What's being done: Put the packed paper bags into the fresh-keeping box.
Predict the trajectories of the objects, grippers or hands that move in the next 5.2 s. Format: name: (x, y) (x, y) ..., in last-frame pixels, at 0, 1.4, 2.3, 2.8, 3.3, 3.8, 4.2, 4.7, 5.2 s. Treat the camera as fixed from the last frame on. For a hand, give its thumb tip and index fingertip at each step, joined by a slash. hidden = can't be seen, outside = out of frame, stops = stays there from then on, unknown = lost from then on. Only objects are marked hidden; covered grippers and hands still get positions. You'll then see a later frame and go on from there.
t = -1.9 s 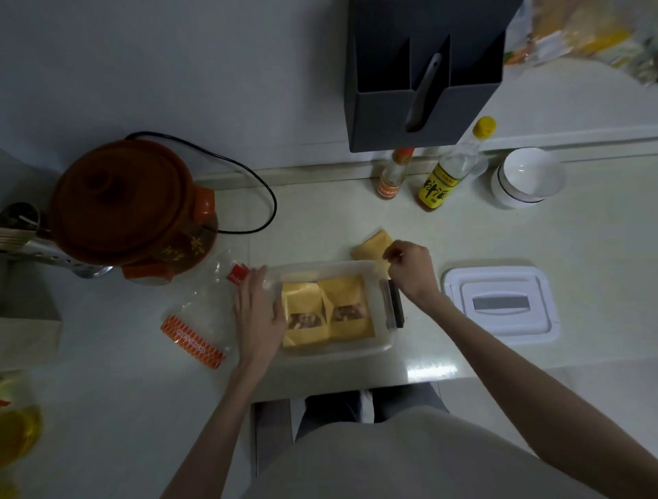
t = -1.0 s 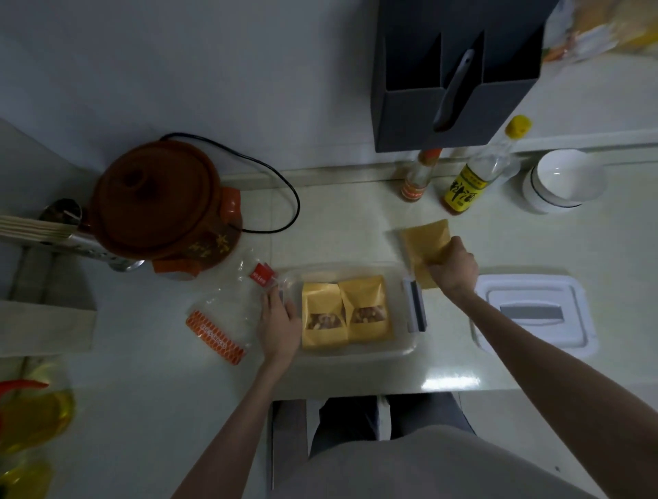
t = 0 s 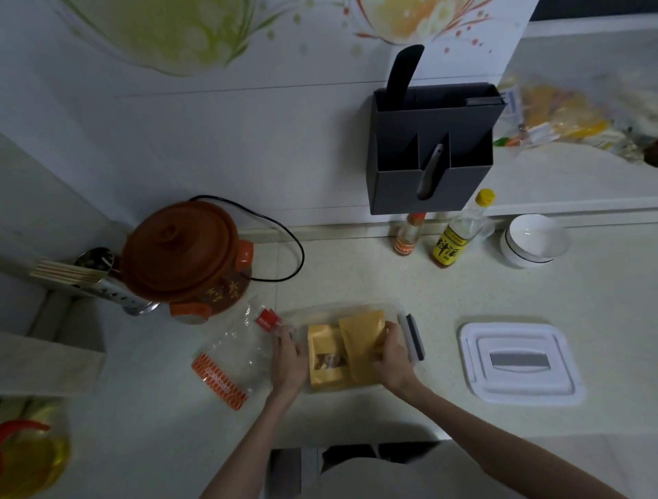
brown paper bag: (364, 346) (391, 346) (391, 346) hidden hidden hidden hidden hidden hidden
white box lid with grey handle: (520, 361) (529, 361) (533, 339) (384, 327) (355, 345) stops
clear plastic box with grey latches: (347, 348) (347, 348) (347, 348) (347, 348) (347, 348) (347, 348) (353, 363) stops
left hand: (299, 341)/(294, 323) (483, 379)/(472, 356) (484, 344)/(484, 347) (330, 339)/(326, 338) (305, 359)/(302, 346) (304, 363)/(280, 348) (306, 365)/(298, 354) (305, 366)/(304, 364) (305, 359)/(295, 365)
right hand: (374, 356)/(382, 325) (587, 367)/(577, 355) (592, 348)/(592, 353) (439, 321)/(446, 310) (413, 344)/(418, 347) (406, 345)/(428, 322) (408, 344)/(415, 341) (407, 344)/(413, 345) (413, 350)/(415, 351)

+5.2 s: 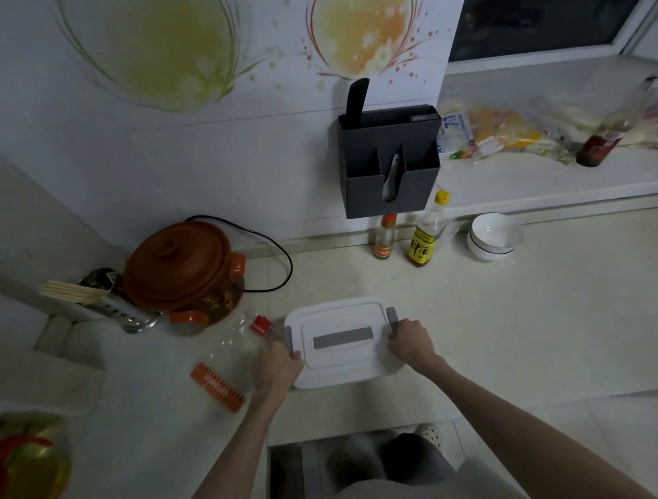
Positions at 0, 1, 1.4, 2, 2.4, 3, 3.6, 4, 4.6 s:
white box lid with grey handle: (342, 340) (462, 365) (657, 407) outside outside outside outside outside outside
clear plastic box with grey latches: (342, 355) (460, 389) (647, 437) outside outside outside outside outside outside
left hand: (297, 352)/(288, 359) (409, 351)/(393, 338) (582, 364)/(559, 367) outside outside outside outside outside outside
right hand: (394, 335)/(397, 336) (525, 384)/(531, 395) outside outside outside outside outside outside outside

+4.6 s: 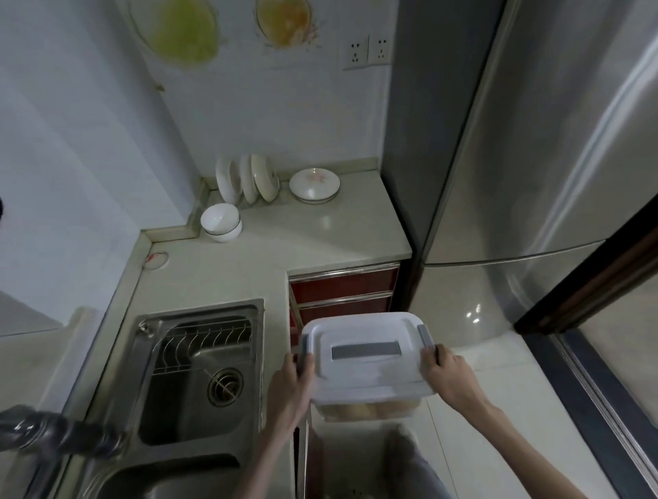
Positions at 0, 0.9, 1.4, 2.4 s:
white box lid with grey handle: (366, 352) (332, 243) (312, 208) (297, 204)
clear plastic box with grey latches: (367, 385) (337, 260) (313, 220) (298, 215)
left hand: (310, 352)/(308, 364) (297, 251)/(297, 263) (279, 216)/(279, 222) (269, 201)/(264, 196)
right hand: (427, 348)/(428, 366) (367, 239)/(375, 238) (340, 208)/(349, 208) (341, 203)/(341, 207)

